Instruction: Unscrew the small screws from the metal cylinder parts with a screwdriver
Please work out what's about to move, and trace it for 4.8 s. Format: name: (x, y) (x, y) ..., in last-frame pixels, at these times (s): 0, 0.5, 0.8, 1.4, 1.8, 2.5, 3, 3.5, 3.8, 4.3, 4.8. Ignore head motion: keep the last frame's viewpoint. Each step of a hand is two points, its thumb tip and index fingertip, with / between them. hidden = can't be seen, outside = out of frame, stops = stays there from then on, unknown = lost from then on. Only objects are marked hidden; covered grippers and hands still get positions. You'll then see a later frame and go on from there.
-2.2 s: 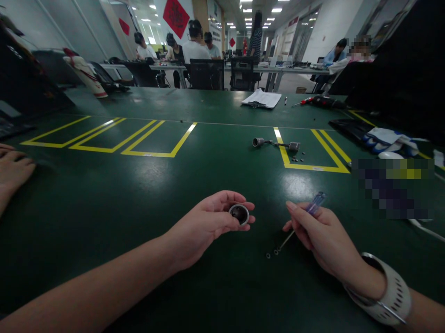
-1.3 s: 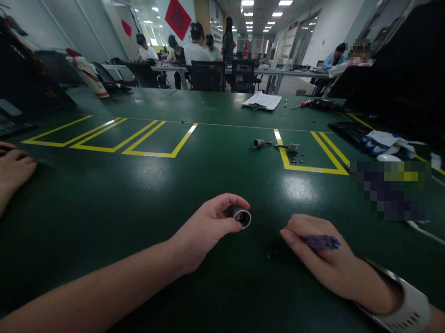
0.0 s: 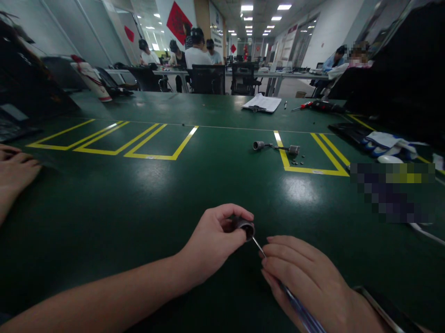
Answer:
metal cylinder part: (245, 229) (246, 230) (247, 231) (246, 230) (245, 230) (249, 209) (247, 208) (255, 226) (254, 232) (251, 236) (240, 206)
purple-handled screwdriver: (286, 291) (285, 291) (286, 292) (286, 292) (336, 268) (308, 223) (325, 248) (322, 284) (317, 286) (311, 296) (307, 225)
left hand: (252, 234)/(254, 221) (252, 233)/(255, 221) (254, 234)/(257, 221) (252, 233)/(257, 221) (250, 231)/(256, 219) (255, 226)/(253, 199) (254, 218)/(249, 203) (260, 233)/(265, 217) (260, 234)/(267, 225) (254, 232)/(266, 229) (253, 222)/(250, 202)
right hand: (276, 272)/(260, 273) (278, 274)/(261, 279) (278, 276)/(262, 277) (279, 275)/(261, 276) (292, 249)/(287, 262) (286, 216)/(295, 235) (297, 237)/(297, 255) (290, 267)/(280, 265) (283, 268)/(274, 265) (282, 276)/(272, 280) (285, 218)/(290, 238)

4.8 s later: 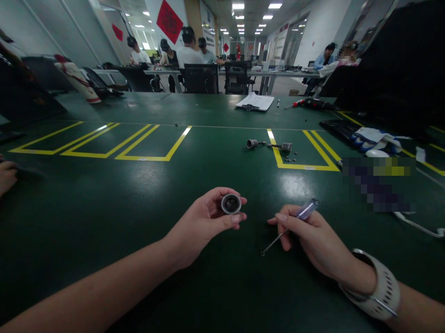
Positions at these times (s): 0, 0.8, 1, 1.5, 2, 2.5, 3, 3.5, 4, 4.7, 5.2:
metal cylinder part: (231, 204) (243, 214) (247, 223) (250, 233) (246, 236) (246, 235) (246, 236) (245, 237) (237, 225) (228, 190) (219, 166)
purple-handled screwdriver: (296, 219) (330, 259) (316, 264) (308, 276) (301, 282) (306, 278) (296, 285) (293, 290) (315, 285) (298, 224) (259, 174)
small metal washer: (263, 254) (255, 229) hidden hidden hidden hidden hidden hidden hidden hidden hidden
left hand: (244, 219)/(241, 199) (246, 221)/(246, 207) (251, 228)/(254, 212) (251, 236)/(257, 220) (244, 233)/(258, 224) (245, 233)/(260, 222) (241, 235)/(261, 222) (241, 235)/(260, 223) (240, 222)/(252, 214) (229, 199)/(233, 180) (231, 173)/(225, 168)
right hand: (275, 214)/(281, 233) (300, 248)/(290, 257) (287, 254)/(277, 255) (274, 263)/(267, 263) (269, 269)/(264, 269) (274, 264)/(263, 265) (269, 270)/(260, 272) (266, 272)/(259, 276) (287, 273)/(273, 273) (274, 217)/(266, 220) (249, 170)/(243, 172)

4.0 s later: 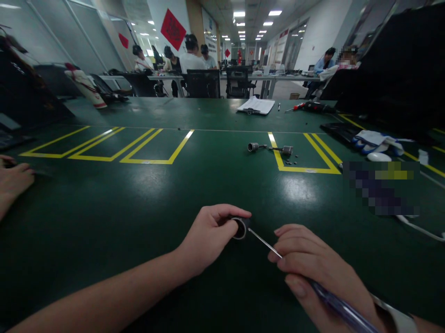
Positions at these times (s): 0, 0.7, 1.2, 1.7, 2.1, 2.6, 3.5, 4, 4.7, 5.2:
metal cylinder part: (239, 228) (230, 193) (221, 169) (219, 173) (223, 177) stops
purple-handled screwdriver: (314, 285) (298, 227) (260, 178) (255, 183) (253, 187) (250, 182) stops
left hand: (241, 225)/(254, 217) (231, 202)/(235, 183) (233, 176)/(227, 171) (228, 172)/(223, 175) (230, 175)/(226, 179) stops
right hand: (287, 274)/(273, 273) (275, 220)/(267, 223) (250, 173)/(245, 175) (247, 181)/(242, 181) (244, 185)/(237, 183) (248, 179)/(241, 180) (247, 181)/(242, 183) stops

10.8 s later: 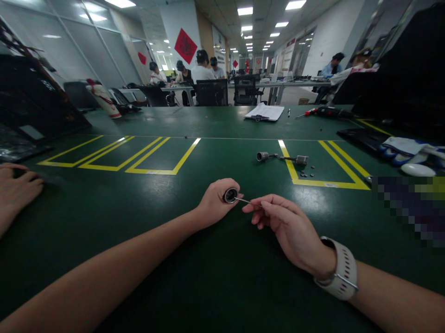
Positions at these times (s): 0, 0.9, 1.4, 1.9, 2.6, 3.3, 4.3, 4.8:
purple-handled screwdriver: (264, 207) (266, 203) (269, 203) (273, 195) (270, 208) (268, 220) (268, 203) (271, 209)
right hand: (262, 202)/(252, 205) (265, 198)/(256, 200) (271, 196)/(264, 200) (283, 184)/(277, 194) (270, 187)/(272, 206) (256, 219)/(254, 225) (263, 199)/(264, 208) (260, 205)/(260, 213)

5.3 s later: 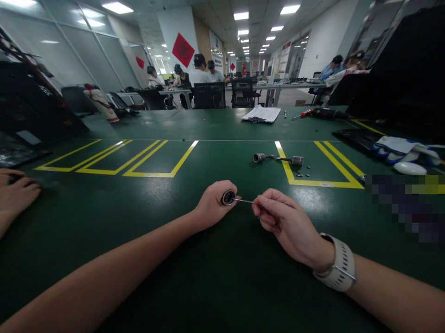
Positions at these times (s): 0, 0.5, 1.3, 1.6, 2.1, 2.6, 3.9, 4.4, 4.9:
purple-handled screwdriver: (263, 203) (264, 208) (264, 207) (263, 205) (266, 207) (264, 202) (268, 201) (271, 198) (263, 208)
left hand: (238, 197)/(232, 201) (236, 195)/(231, 200) (234, 196)/(231, 200) (238, 196)/(230, 200) (237, 198)/(233, 203) (238, 198)/(233, 201) (236, 197)/(233, 198) (237, 194)/(231, 192) (238, 194)/(231, 195)
right hand: (259, 198)/(260, 207) (255, 205)/(256, 214) (256, 200)/(257, 210) (259, 195)/(259, 203) (256, 201)/(257, 211) (260, 196)/(261, 205) (268, 192)/(274, 201) (265, 193)/(266, 199) (252, 205)/(244, 205)

